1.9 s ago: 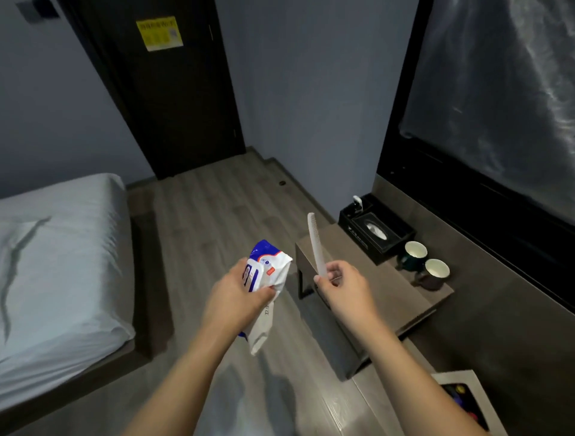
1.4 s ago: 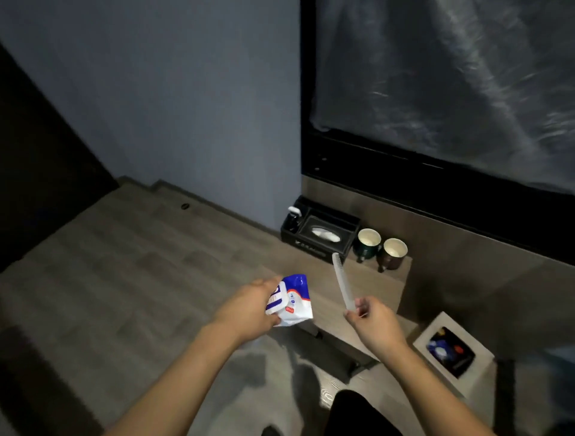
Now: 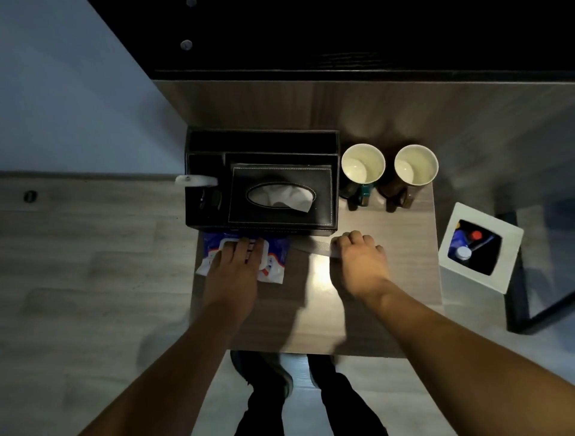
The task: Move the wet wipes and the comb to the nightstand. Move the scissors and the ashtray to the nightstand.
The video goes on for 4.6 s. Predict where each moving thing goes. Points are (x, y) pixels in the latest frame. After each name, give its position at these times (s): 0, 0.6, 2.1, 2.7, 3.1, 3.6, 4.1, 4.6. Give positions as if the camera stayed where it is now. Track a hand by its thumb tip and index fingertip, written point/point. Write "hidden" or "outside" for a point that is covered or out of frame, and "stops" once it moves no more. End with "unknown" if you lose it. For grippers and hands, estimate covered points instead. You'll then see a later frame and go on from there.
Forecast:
left hand: (248, 282)/(256, 244) (237, 295)/(240, 248) unknown
right hand: (347, 260)/(341, 239) (365, 292)/(365, 252) unknown

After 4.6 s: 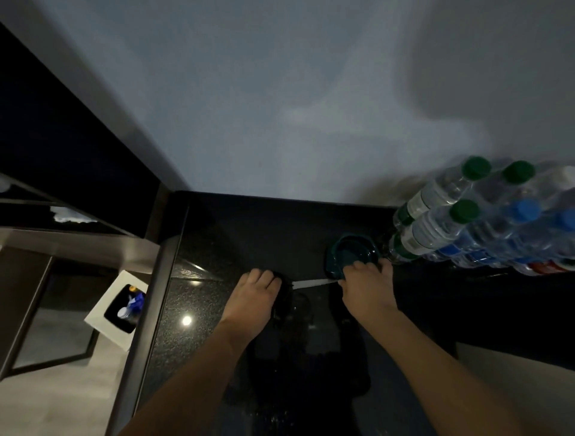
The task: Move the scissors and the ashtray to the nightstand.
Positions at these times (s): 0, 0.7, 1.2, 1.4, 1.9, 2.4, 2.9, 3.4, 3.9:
black-handled scissors: (295, 285) (210, 354) outside hidden hidden outside outside outside outside
teal ashtray: (352, 256) (300, 370) outside outside outside outside outside outside outside
left hand: (269, 301)/(276, 283) (206, 390)/(203, 376) outside outside unknown
right hand: (343, 276)/(346, 276) (292, 419)/(294, 395) outside outside outside outside outside outside outside

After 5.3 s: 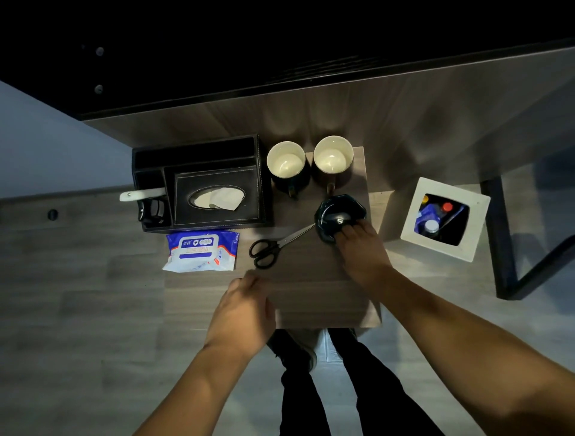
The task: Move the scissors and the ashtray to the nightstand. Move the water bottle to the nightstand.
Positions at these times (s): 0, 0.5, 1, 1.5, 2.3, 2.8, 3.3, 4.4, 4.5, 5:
left hand: (263, 310)/(264, 305) (263, 297)/(268, 284) (263, 270)/(268, 265) (388, 260)/(394, 227) unknown
right hand: (346, 249)/(337, 233) (338, 247)/(327, 230) (342, 247)/(339, 210) (550, 346)/outside unknown

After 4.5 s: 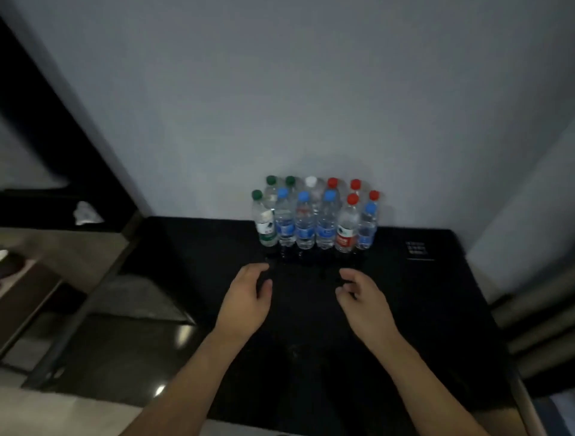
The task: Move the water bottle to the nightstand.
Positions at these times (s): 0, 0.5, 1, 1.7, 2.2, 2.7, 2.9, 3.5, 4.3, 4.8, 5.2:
green-capped water bottle: (264, 219) (264, 219) (263, 219) (134, 297) outside outside outside outside outside outside outside
green-capped water bottle: (271, 193) (271, 193) (270, 200) (194, 266) outside outside outside outside outside outside outside
left hand: (270, 280)/(268, 264) (251, 210)/(248, 201) (256, 200)/(249, 195) (100, 260)/(80, 251) outside outside outside outside outside outside outside
right hand: (337, 287)/(338, 268) (285, 197)/(280, 186) (267, 190)/(266, 184) (167, 227)/(161, 207) outside outside outside outside outside outside outside

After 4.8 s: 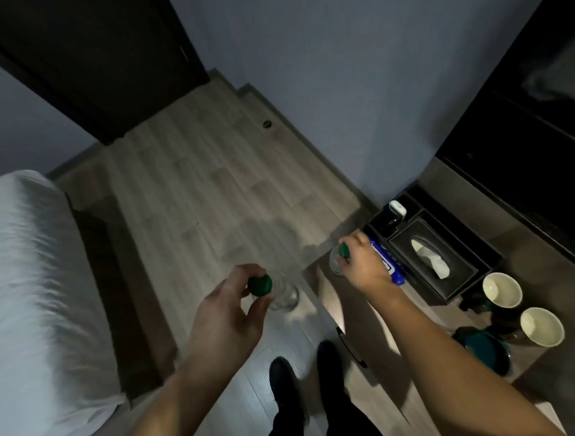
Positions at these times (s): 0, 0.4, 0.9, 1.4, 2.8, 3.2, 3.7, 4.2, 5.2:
green-capped water bottle: (277, 292) (302, 276) (330, 281) (330, 285) hidden hidden hidden hidden hidden
left hand: (271, 298)/(264, 277) (302, 279)/(304, 256) (329, 275)/(330, 262) (325, 280)/(326, 274) unknown
right hand: (339, 258)/(340, 246) (351, 271)/(361, 243) (411, 315)/(428, 283) (417, 310)/(424, 287) unknown

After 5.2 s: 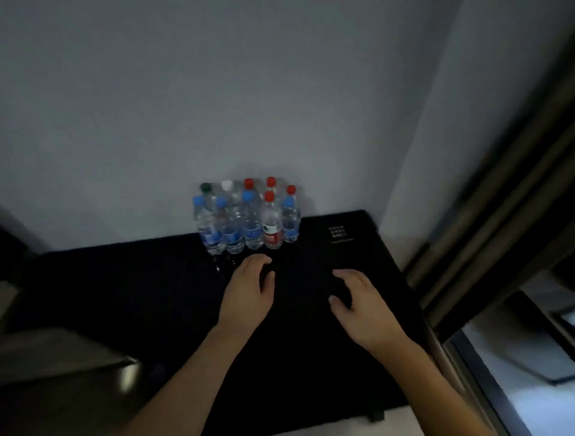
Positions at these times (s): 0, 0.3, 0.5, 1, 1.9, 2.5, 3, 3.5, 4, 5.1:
green-capped water bottle: (208, 197) (208, 197) (208, 197) (210, 204) (155, 282) outside outside outside outside outside
blue-capped water bottle: (208, 227) (208, 227) (208, 227) (212, 220) (74, 352) outside outside hidden outside outside
left hand: (273, 274)/(271, 261) (206, 250)/(200, 238) (199, 210)/(197, 200) (205, 208)/(201, 202) (3, 310)/outside unknown
right hand: (331, 297)/(333, 270) (260, 233)/(255, 213) (236, 199)/(227, 182) (208, 199)/(202, 194) (112, 247)/(99, 230) outside outside outside outside outside

